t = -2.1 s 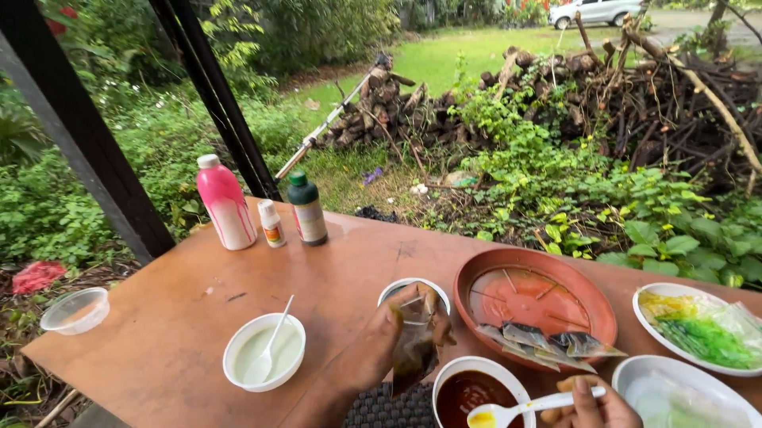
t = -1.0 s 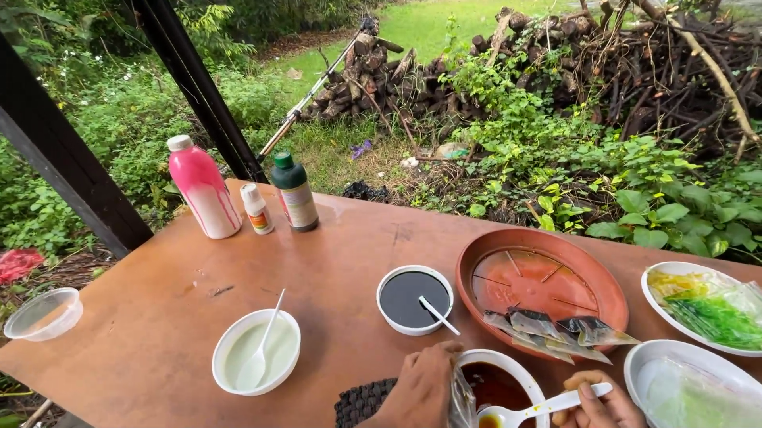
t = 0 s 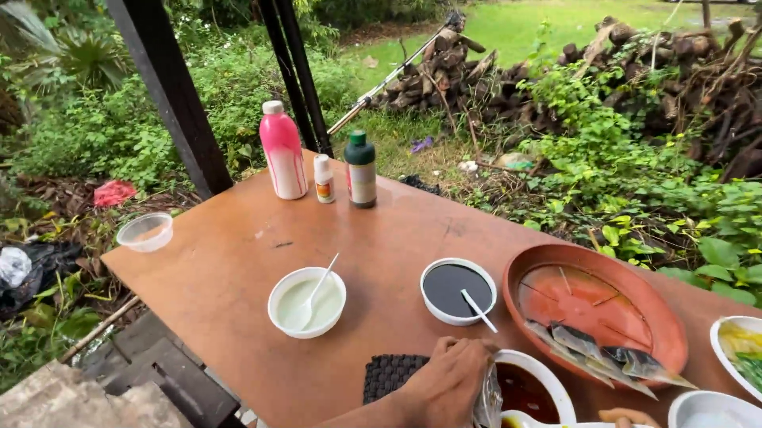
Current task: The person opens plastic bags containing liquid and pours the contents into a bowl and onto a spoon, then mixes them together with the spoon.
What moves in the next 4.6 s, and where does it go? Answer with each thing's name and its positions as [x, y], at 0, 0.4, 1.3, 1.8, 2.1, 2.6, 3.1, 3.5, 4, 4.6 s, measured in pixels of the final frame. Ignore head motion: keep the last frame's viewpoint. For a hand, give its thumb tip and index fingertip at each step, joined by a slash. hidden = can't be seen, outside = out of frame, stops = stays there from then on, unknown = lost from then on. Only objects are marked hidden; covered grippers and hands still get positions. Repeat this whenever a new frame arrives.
white plastic spoon with yellow stains: [560, 426] [559, 426] [569, 421] outside outside [573, 416] [582, 398] [559, 425] [601, 416] outside
white bowl of amber liquid: [524, 394] [523, 410] stops
left hand: [503, 422]/[493, 368] outside/[500, 358] outside/[502, 352] outside/[506, 347] outside/[502, 350] [513, 424]/[485, 370] outside/[486, 374] outside/[489, 378] outside/[484, 364] outside/[501, 350]
right hand: [595, 403]/[583, 402] [610, 414]/[595, 411] [634, 401]/[608, 407] [618, 406]/[594, 410] [616, 407]/[592, 413] [640, 398]/[619, 402] [662, 389]/[636, 388] outside [683, 417]/[658, 418] [645, 421]/[616, 425]

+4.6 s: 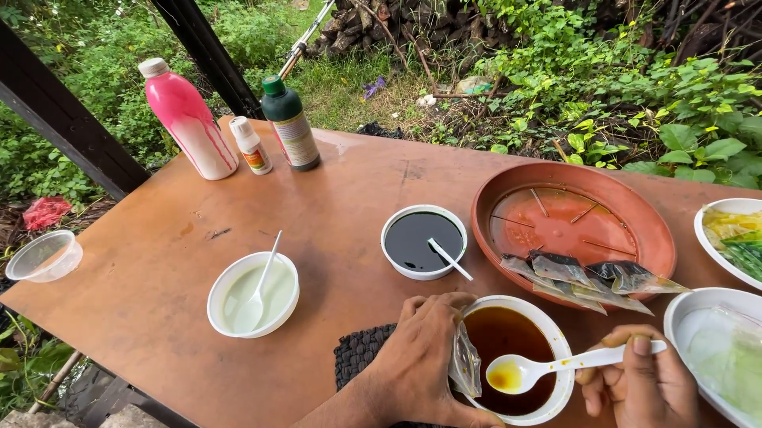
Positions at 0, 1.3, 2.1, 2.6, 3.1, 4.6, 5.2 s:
white plastic spoon with yellow stains: [566, 365] [562, 373] [565, 335] [533, 374] [569, 357] [562, 371] [581, 339]
left hand: outside/[474, 303] outside/[472, 300] [496, 402]/[466, 327] [498, 410]/[464, 327] outside/[471, 302] outside/[474, 303] [497, 389]/[464, 330]
right hand: [641, 340]/[610, 347] [623, 332]/[603, 343] [657, 314]/[627, 317] [587, 393]/[571, 370] [649, 334]/[621, 338] [625, 332]/[598, 339] [671, 320]/[644, 323]

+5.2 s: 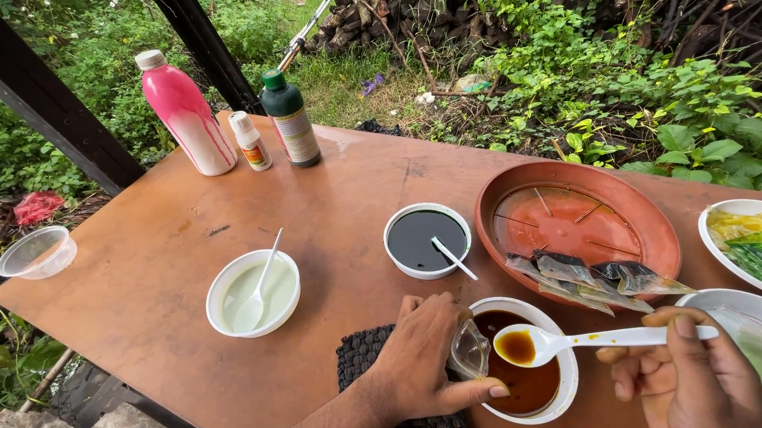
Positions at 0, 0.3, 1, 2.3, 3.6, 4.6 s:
white plastic spoon with yellow stains: [586, 340] [573, 347] [600, 344] [570, 382] [569, 376] [589, 341]
small zip bag with dark liquid: [468, 351] [466, 363] [470, 360] [472, 373] [474, 365] [475, 358]
left hand: [504, 392]/[468, 331] [505, 404]/[466, 340] [502, 415]/[475, 323] outside/[483, 306] outside/[479, 317] [511, 409]/[474, 339]
right hand: [678, 322]/[650, 324] [661, 330]/[633, 332] [692, 349]/[656, 340] [641, 345]/[611, 352] [631, 339]/[606, 347] [685, 317]/[651, 321]

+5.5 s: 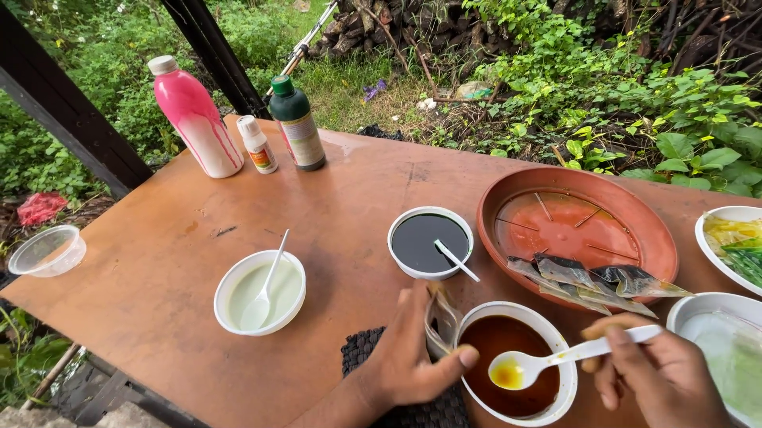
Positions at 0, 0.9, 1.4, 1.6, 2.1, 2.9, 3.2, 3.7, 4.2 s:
white plastic spoon with yellow stains: [566, 357] [561, 393] [561, 393] [561, 393] [561, 393] [561, 393] [561, 393] [561, 393] hidden
small zip bag with dark liquid: [442, 325] [448, 305] [466, 341] [471, 351] [477, 358] [475, 363] [470, 361] [440, 294] [634, 225]
left hand: [473, 346]/[452, 298] [478, 273]/[478, 272] [499, 371]/[465, 337] [504, 384]/[469, 345] [511, 396]/[467, 350] [505, 396]/[457, 350] [501, 396]/[455, 344] [483, 318]/[412, 245] [721, 99]/[694, 198]
right hand: [612, 333]/[588, 337] [731, 364]/[672, 308] [728, 411]/[677, 321] outside/[684, 323] outside/[688, 322] outside/[684, 325] outside/[687, 323] outside/[686, 300] [631, 236]/[602, 217]

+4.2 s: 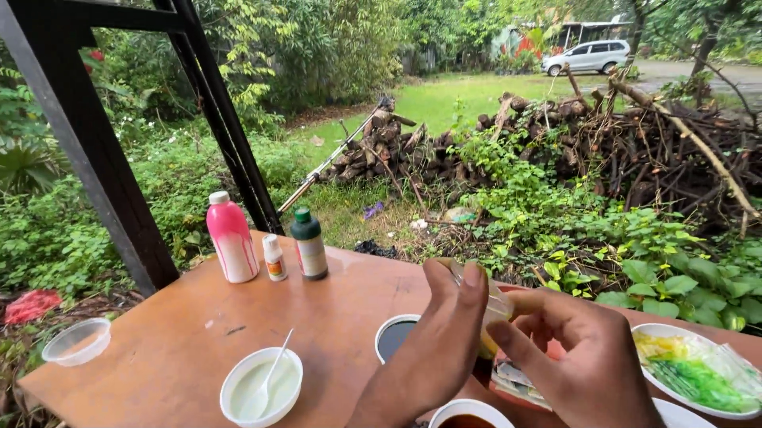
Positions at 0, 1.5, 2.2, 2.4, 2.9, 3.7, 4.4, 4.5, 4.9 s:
small zip bag with dark liquid: [491, 315] [527, 331] [535, 341] [531, 330] [519, 358] [525, 353] [553, 364] stops
left hand: [473, 262]/[519, 302] [531, 302]/[535, 307] [517, 302]/[515, 311] [517, 298]/[513, 309] [522, 328]/[515, 330] [477, 318]/[465, 289] [482, 347]/[478, 310] [482, 352]/[480, 313] [473, 370]/[475, 312]
right hand: [497, 323]/[490, 314] [543, 321]/[533, 327] [577, 324]/[569, 347] [564, 336]/[552, 340] [538, 345]/[536, 356] [540, 337]/[539, 347] [634, 343]/[641, 355] [643, 365]/[661, 378] outside

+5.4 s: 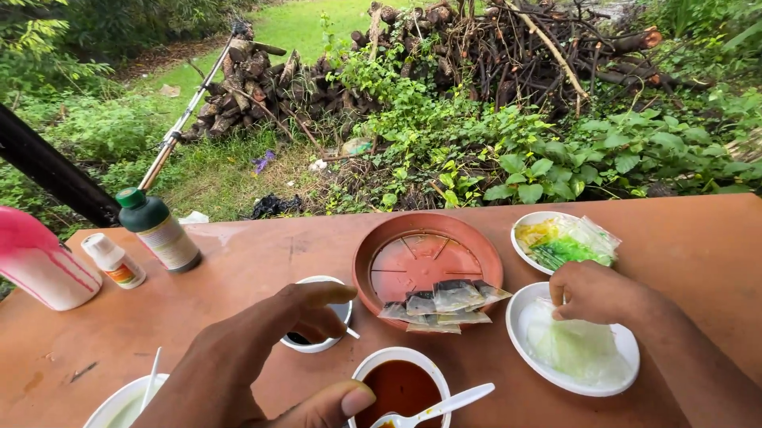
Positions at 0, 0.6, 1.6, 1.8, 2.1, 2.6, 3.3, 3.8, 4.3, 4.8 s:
small clear empty zip bag: [571, 338] [575, 334] [514, 330] [504, 345] [500, 351] [494, 341] [512, 345] [504, 333] [397, 319] [366, 336]
left hand: [366, 392]/[355, 301] [374, 395]/[366, 298] [519, 345]/[492, 361] [511, 337]/[491, 359] [494, 337]/[481, 368] [480, 342]/[463, 371] [528, 379]/[496, 317] [523, 357]/[490, 315] [404, 345]/[394, 293] [409, 364]/[367, 302]
right hand: [556, 318]/[565, 314] [576, 305]/[588, 313] [524, 332]/[533, 328] [502, 347]/[513, 349] [501, 352]/[502, 352] [503, 348]/[510, 361] [519, 332]/[535, 344] [529, 310]/[533, 322] [550, 297]/[544, 307] [489, 407]/[481, 372]

